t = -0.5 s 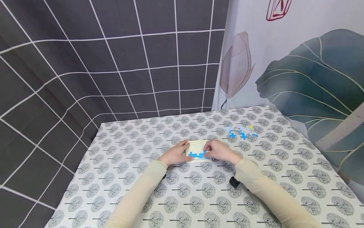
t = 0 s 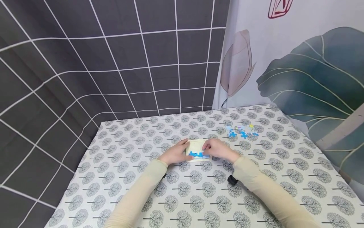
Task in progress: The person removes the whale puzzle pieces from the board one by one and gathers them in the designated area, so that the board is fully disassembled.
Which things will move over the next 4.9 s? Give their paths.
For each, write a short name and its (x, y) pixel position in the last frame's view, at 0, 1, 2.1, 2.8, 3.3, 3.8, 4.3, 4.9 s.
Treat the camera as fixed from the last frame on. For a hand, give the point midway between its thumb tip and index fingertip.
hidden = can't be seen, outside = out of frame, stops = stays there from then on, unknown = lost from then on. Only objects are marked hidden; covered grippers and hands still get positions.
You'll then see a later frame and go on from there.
light blue corner puzzle piece: (205, 155) (205, 156) (205, 156) (206, 156) (206, 156) (216, 153) (224, 149) (251, 139)
right hand: (205, 153) (204, 154) (206, 153) (207, 154) (207, 153) (217, 150) (227, 146) (254, 136)

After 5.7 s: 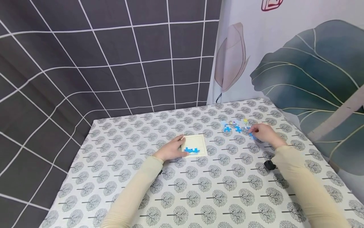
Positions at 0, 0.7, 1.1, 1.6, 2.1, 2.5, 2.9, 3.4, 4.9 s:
right hand: (254, 134) (255, 132) (255, 133) (253, 130) (238, 128) (219, 130) (207, 135) (199, 148) (197, 153)

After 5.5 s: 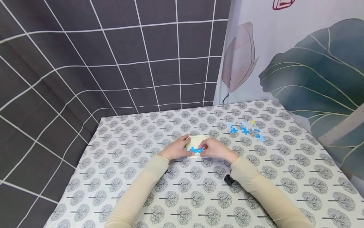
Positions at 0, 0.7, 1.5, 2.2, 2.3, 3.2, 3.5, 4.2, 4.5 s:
blue and white edge puzzle piece: (198, 151) (199, 151) (210, 146) (235, 134) (237, 134) (248, 139) stops
right hand: (202, 154) (202, 154) (212, 147) (239, 136) (241, 136) (250, 140) stops

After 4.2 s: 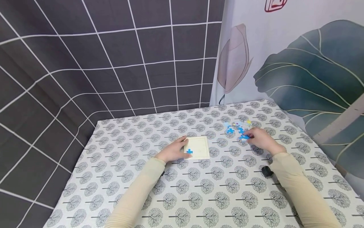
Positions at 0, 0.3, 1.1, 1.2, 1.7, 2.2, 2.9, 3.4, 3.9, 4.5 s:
right hand: (248, 138) (248, 138) (248, 137) (247, 135) (232, 129) (211, 137) (195, 152) (193, 155) stops

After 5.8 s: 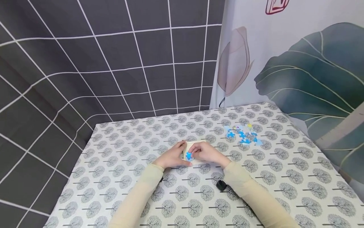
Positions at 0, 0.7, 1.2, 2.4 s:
puzzle piece with bright blue cross shape: (189, 156) (207, 143) (226, 138) (231, 142)
right hand: (193, 155) (211, 141) (230, 136) (236, 142)

